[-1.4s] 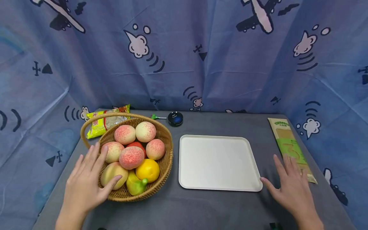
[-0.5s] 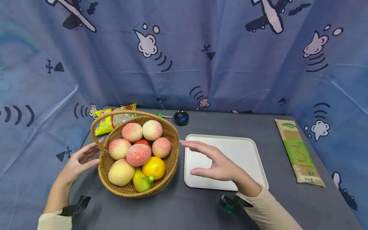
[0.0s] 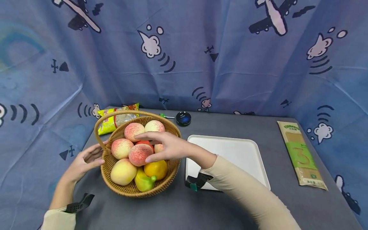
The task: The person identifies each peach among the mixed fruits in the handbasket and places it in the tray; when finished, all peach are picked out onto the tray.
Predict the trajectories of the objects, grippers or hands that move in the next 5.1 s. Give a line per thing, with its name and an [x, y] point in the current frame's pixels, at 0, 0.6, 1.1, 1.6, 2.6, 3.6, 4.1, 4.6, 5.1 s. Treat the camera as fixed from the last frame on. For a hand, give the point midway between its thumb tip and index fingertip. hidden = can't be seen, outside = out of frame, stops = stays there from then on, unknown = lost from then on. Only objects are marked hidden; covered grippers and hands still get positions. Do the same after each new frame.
pink-red peach: [141, 155] [139, 154] [140, 154] [139, 154] [184, 149] [201, 140] stops
right hand: [146, 149] [142, 151] [146, 154] [145, 154] [192, 149] [209, 138] [207, 139] [209, 139] [206, 140]

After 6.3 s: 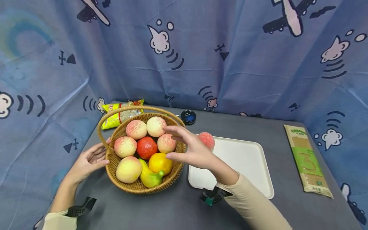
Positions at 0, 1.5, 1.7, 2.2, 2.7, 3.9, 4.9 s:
pink speckled peach: [136, 130] [136, 129] [135, 130] [136, 130] [133, 126] [151, 144] [225, 143]
right hand: [171, 142] [139, 125] [140, 126] [141, 127] [139, 124] [162, 142] [234, 143]

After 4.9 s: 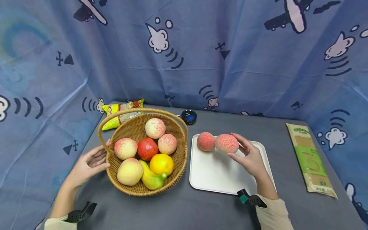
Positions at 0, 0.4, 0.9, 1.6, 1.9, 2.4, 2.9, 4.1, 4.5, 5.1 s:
right hand: [235, 143] [239, 143] [240, 142] [244, 139] [236, 141] [202, 154] [164, 149] [126, 142] [128, 146] [132, 144]

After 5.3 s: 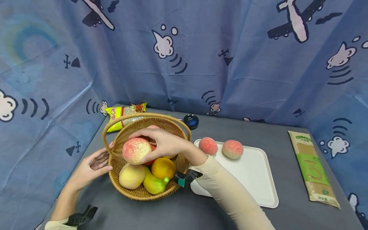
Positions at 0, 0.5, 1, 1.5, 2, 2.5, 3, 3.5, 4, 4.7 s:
red and yellow peach: [137, 151] [169, 158] [223, 153] [257, 147] [259, 152] [260, 156] stops
right hand: [142, 150] [177, 156] [231, 152] [264, 146] [265, 150] [266, 154] [270, 150] [257, 150] [221, 160] [164, 138]

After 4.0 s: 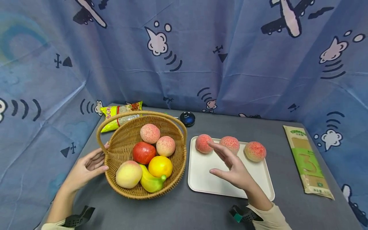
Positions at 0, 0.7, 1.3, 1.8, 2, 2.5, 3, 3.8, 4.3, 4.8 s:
pale cream speckled peach: [150, 134] [150, 134] [150, 134] [149, 133] [149, 134] [149, 134] [143, 133] [151, 145] [185, 153] [205, 164]
right hand: [216, 156] [159, 136] [148, 121] [152, 129] [153, 131] [154, 131] [148, 131] [158, 145] [192, 154] [212, 163]

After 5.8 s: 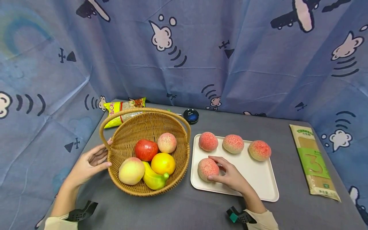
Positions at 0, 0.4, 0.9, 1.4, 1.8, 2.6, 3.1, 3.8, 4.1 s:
right hand: [215, 165] [215, 166] [215, 160] [196, 155] [168, 144] [136, 146] [136, 160] [138, 167] [138, 169]

